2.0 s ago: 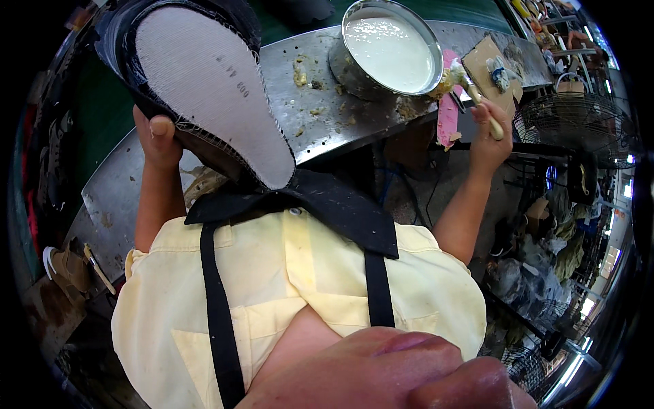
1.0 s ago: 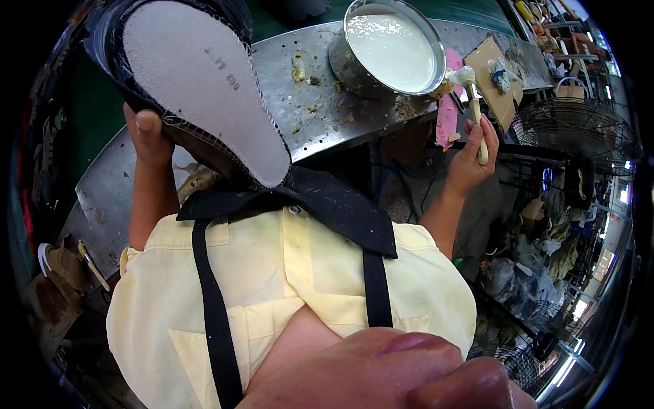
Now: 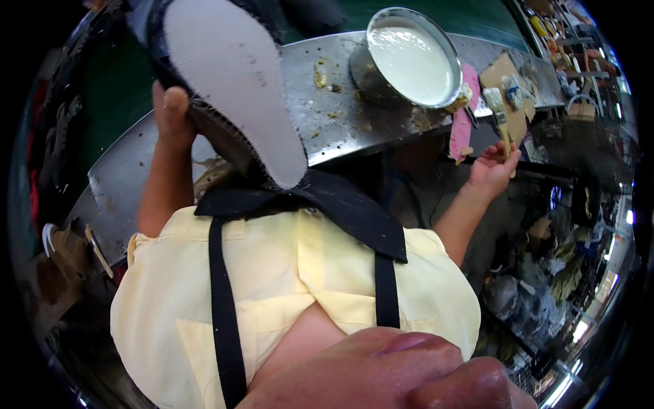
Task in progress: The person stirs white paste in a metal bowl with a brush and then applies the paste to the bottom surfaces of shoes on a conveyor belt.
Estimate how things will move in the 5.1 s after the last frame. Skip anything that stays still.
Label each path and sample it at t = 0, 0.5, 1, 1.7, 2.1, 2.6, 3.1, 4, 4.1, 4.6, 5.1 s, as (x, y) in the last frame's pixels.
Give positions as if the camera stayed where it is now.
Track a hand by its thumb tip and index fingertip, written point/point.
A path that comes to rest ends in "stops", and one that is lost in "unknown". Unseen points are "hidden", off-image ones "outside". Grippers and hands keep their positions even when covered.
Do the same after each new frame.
wooden-handled paste brush: (502, 125) (523, 73) (347, 6) (384, 80) outside (337, 58) (385, 71) (325, 44) (365, 49) (426, 121) (447, 115)
dark hiking shoe with white underside: (230, 90) (265, 80) (270, 74) (266, 80) (274, 79) (267, 76) (248, 75) (244, 75) (242, 72) (128, 48) (97, 94)
left hand: (170, 97)/(183, 68) (199, 92)/(237, 48) (218, 91)/(251, 43) (201, 108)/(240, 48) (223, 97)/(254, 47) (211, 88)/(244, 45) (161, 76)/(224, 37) (170, 92)/(224, 35) (173, 82)/(215, 40) (78, 86)/(92, 75) (113, 61)/(111, 74)
right hand: (519, 154)/(511, 144) (560, 121)/(543, 108) outside (454, 43)/(427, 55) outside (407, 71)/(386, 60) (488, 122)/(442, 89) (392, 21)/(360, 31) (439, 57)/(405, 60) (477, 127)/(457, 126) (495, 125)/(474, 120)

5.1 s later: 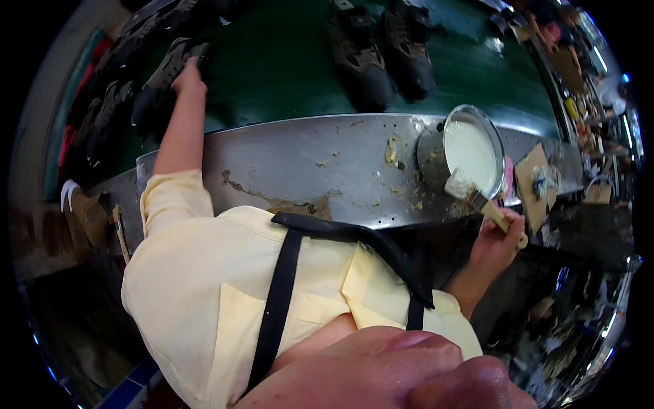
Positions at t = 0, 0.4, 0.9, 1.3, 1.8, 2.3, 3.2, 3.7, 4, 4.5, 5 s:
wooden-handled paste brush: (488, 210) (503, 209) (504, 205) (504, 209) (501, 210) (498, 208) (498, 205) (502, 206) (506, 208) (511, 165) (454, 187)
dark hiking shoe with white underside: (167, 82) (148, 98) stops
dark hiking shoe with white underside: (358, 56) (363, 57) (373, 20) (354, 29) (337, 53) (309, 74) (294, 74) (290, 71) (275, 25) (328, 171) (365, 210)
left hand: (195, 57)/(187, 69) (336, 60)/(385, 58) (348, 39)/(345, 7) (332, 45)/(357, 19) (300, 32)/(325, 33) (297, 99)/(348, 68) (303, 103)/(342, 69) (302, 98)/(336, 61) (296, 41)/outside (297, 104)/(345, 96) (336, 159)/(389, 125)
right hand: (523, 223)/(508, 216) (535, 230)/(522, 221) (532, 222)/(521, 217) (533, 226)/(521, 221) (530, 224)/(517, 219) (529, 224)/(515, 218) (531, 222)/(516, 214) (533, 223)/(519, 215) (536, 225)/(521, 218) (565, 203)/(547, 194) (520, 185)/(488, 185)

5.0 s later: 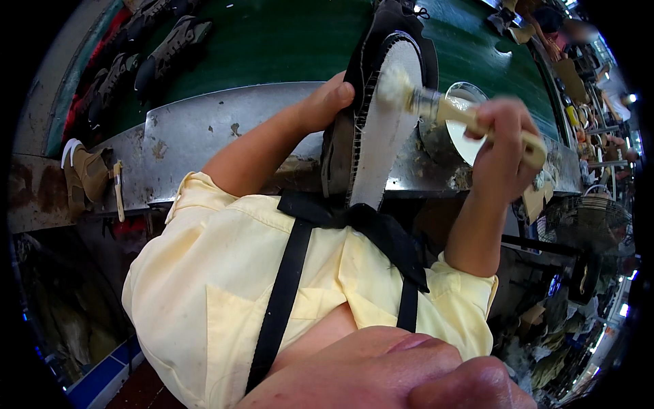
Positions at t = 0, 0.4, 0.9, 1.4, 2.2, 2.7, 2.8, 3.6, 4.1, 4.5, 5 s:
wooden-handled paste brush: (455, 112) (487, 85) (489, 80) (484, 82) (415, 144) (471, 95) (478, 123) (467, 142) (495, 94) (491, 75) (491, 69)
left hand: (349, 87)/(395, 82) (345, 94)/(395, 81) (352, 92)/(396, 83) (362, 104)/(404, 89) (326, 73)/(380, 71) (350, 90)/(395, 83) (352, 89)/(395, 84) (330, 54)/(384, 72) (320, 46)/(388, 63) (336, 53)/(398, 65) (338, 52)/(399, 67)
right hand: (511, 106)/(484, 113) (546, 97)/(518, 96) (543, 89)/(514, 90) (535, 87)/(510, 89) (410, 180)/(411, 170) (505, 106)/(490, 102) (512, 120)/(497, 118) (504, 139)/(488, 140) (523, 120)/(514, 106) (506, 81)/(503, 78) (516, 89)/(512, 79)

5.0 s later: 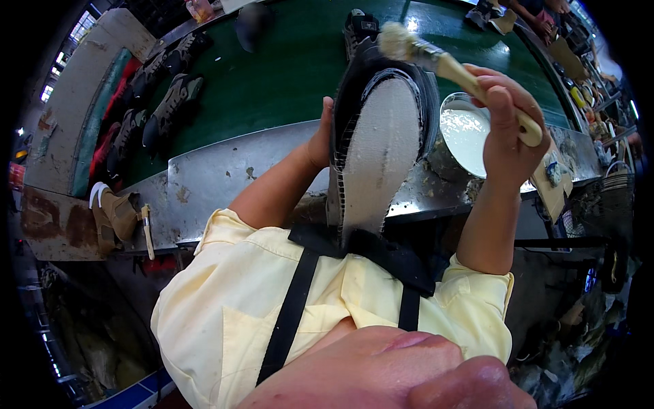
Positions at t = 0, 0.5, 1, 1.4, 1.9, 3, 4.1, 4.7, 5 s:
wooden-handled paste brush: (458, 74) (414, 81) (397, 99) (362, 160) (456, 72) (442, 74) (481, 167) (472, 191) (472, 202)
dark hiking shoe with white underside: (378, 145) (381, 146) (388, 150) (377, 138) (401, 152) (406, 174) (362, 167) (230, 162) (234, 96)
left hand: (325, 90)/(388, 92) (336, 94)/(393, 93) (328, 90)/(392, 96) (315, 100)/(364, 100) (331, 84)/(390, 87) (331, 86)/(393, 84) (314, 99)/(384, 96) (310, 121)/(329, 96) (212, 71)/(225, 65)
right hand: (486, 86)/(481, 77) (424, 104)/(431, 91) (393, 132)/(405, 120) (377, 193)/(380, 180) (468, 73)/(475, 68) (448, 80)/(454, 67) (509, 180)/(497, 177) (506, 200)/(494, 197) (504, 206)/(491, 203)

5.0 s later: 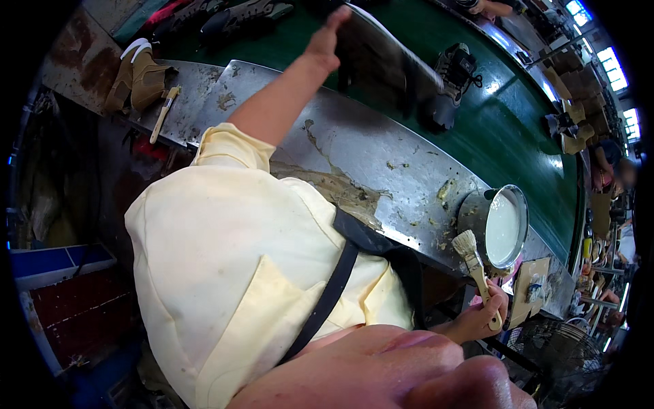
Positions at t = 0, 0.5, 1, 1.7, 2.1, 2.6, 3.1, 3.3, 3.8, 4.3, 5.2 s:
wooden-handled paste brush: (478, 277) (477, 267) (488, 268) (505, 244) (510, 249) (515, 250) (511, 249) (530, 259) (492, 235) (505, 222) (533, 202)
dark hiking shoe with white underside: (383, 59) (313, 25) (329, 31) stops
dark hiking shoe with white underside: (452, 84) (452, 84) (452, 84) (454, 90) (455, 89) (450, 82) (463, 205) (464, 213) (460, 198) (467, 199) (476, 209)
left hand: (342, 11)/(352, 15) (287, 13)/(290, 35) (402, 80)/(418, 59) (418, 89)/(457, 88) (417, 81)/(460, 84) (390, 15)/(406, 27) (436, 156)/(454, 149) (430, 183)/(462, 154) (430, 174)/(461, 156) (425, 172)/(458, 149) (424, 181)/(461, 158)
right hand: (500, 296)/(491, 287) (496, 282)/(488, 279) (510, 290)/(499, 282) (523, 246)/(514, 245) (535, 257)/(522, 254) (539, 262)/(527, 257) (537, 258)/(525, 254) (550, 281)/(541, 269) (529, 253)/(512, 246) (537, 237)/(519, 231) (544, 221)/(544, 214)

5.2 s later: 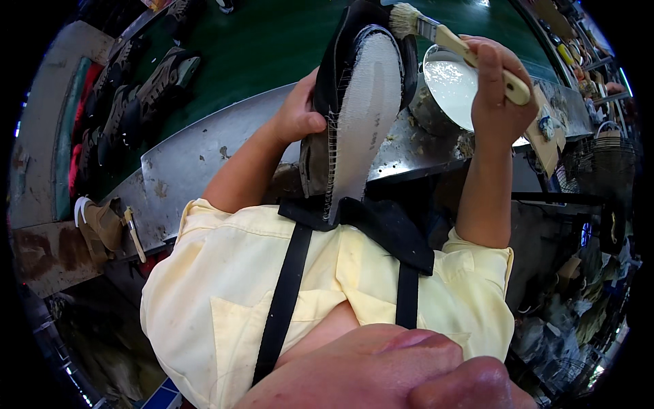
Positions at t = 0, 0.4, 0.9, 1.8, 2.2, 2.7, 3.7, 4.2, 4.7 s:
wooden-handled paste brush: (453, 45) (436, 138) (475, 79) (441, 27) (412, 24) (357, 128) (342, 148) (451, 41) (430, 153)
dark hiking shoe with white underside: (358, 112) (355, 116) (351, 111) (352, 111) (350, 108) (346, 104) (337, 101) (352, 114) (337, 108)
left hand: (315, 124)/(356, 66) (319, 117)/(351, 67) (294, 102)/(350, 65) (297, 65)/(345, 67) (292, 60)/(346, 64) (285, 67)/(324, 74) (290, 57)/(335, 56) (293, 69)/(357, 55) (266, 105)/(338, 64)
right hand: (481, 55)/(477, 48) (448, 164)/(452, 155) (515, 71)/(496, 70) (468, 31)/(458, 26) (434, 36)/(428, 29) (365, 184)/(371, 169) (365, 206)/(373, 187) (476, 48)/(469, 39) (456, 165)/(453, 159)

